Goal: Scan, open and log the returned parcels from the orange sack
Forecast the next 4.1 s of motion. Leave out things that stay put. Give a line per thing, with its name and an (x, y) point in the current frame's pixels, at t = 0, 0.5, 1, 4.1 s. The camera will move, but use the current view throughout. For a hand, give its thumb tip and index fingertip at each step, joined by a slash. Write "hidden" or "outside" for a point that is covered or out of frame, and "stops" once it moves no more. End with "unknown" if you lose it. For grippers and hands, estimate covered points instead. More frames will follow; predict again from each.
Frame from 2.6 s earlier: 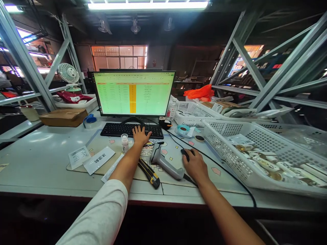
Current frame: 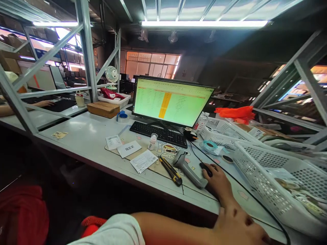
bunch of sachets and paper cards: (130, 150) (130, 150) (130, 150) (164, 150)
small white bottle: (153, 142) (153, 142) (153, 142) (160, 136)
right hand: (204, 168)/(203, 164) (204, 168)/(204, 163) (206, 157)/(208, 151) (235, 160)/(228, 154)

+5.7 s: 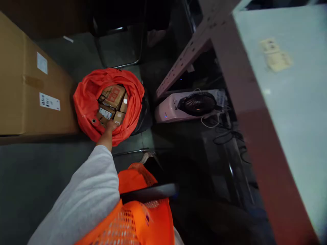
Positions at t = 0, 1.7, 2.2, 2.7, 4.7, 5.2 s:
brown Dr.DH cardboard box: (113, 96) (94, 101) hidden outside hidden hidden
left hand: (119, 125)/(115, 121) (106, 111)/(80, 88) unknown

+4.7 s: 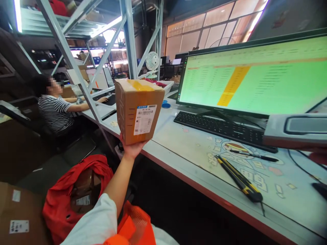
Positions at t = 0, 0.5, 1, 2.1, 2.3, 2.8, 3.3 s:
brown Dr.DH cardboard box: (139, 110) (156, 115) hidden (172, 134) (173, 134) stops
grey barcode scanner: hidden (269, 149) (282, 161) (256, 141) stops
black computer mouse: (321, 191) (321, 191) (321, 191) (321, 191) (321, 191) outside outside
left hand: (122, 130)/(135, 124) (136, 134)/(150, 127) unknown

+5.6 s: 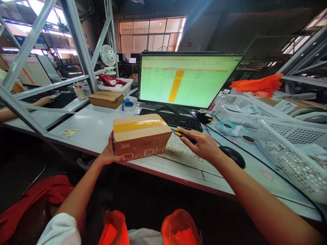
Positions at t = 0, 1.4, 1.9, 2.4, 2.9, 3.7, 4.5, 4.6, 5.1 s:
brown Dr.DH cardboard box: (141, 137) (119, 126) (140, 142) (139, 142) (141, 140) (135, 141) (138, 140) (138, 141) (140, 137)
yellow and black utility knife: (184, 135) (140, 129) (156, 117) (140, 123) (167, 119) (194, 141) (177, 154) stops
left hand: (126, 158)/(115, 130) (121, 145)/(118, 117) (114, 161)/(110, 125) (112, 160)/(110, 127) (111, 156)/(112, 125) (108, 156)/(112, 130) (137, 139)/(130, 136) (136, 137)/(130, 136) (137, 135)/(132, 136)
right hand: (181, 137)/(177, 127) (147, 135)/(143, 125) (158, 117)/(144, 106) (141, 122)/(133, 119) (175, 124)/(167, 119) (195, 137)/(189, 137) (142, 121)/(141, 114) (135, 128)/(135, 118) (141, 105)/(144, 110)

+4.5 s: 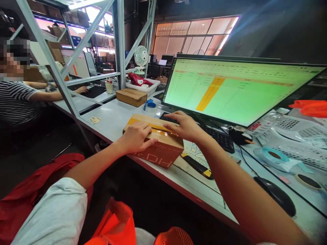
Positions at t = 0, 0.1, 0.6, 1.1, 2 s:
left hand: (156, 140)/(149, 136) (155, 138)/(149, 136) (156, 136)/(151, 136) (150, 136)/(155, 131) (155, 140)/(162, 134)
right hand: (164, 124)/(164, 117) (155, 129)/(157, 120) (165, 107)/(167, 113) (164, 113)/(166, 119) (187, 128)/(181, 131)

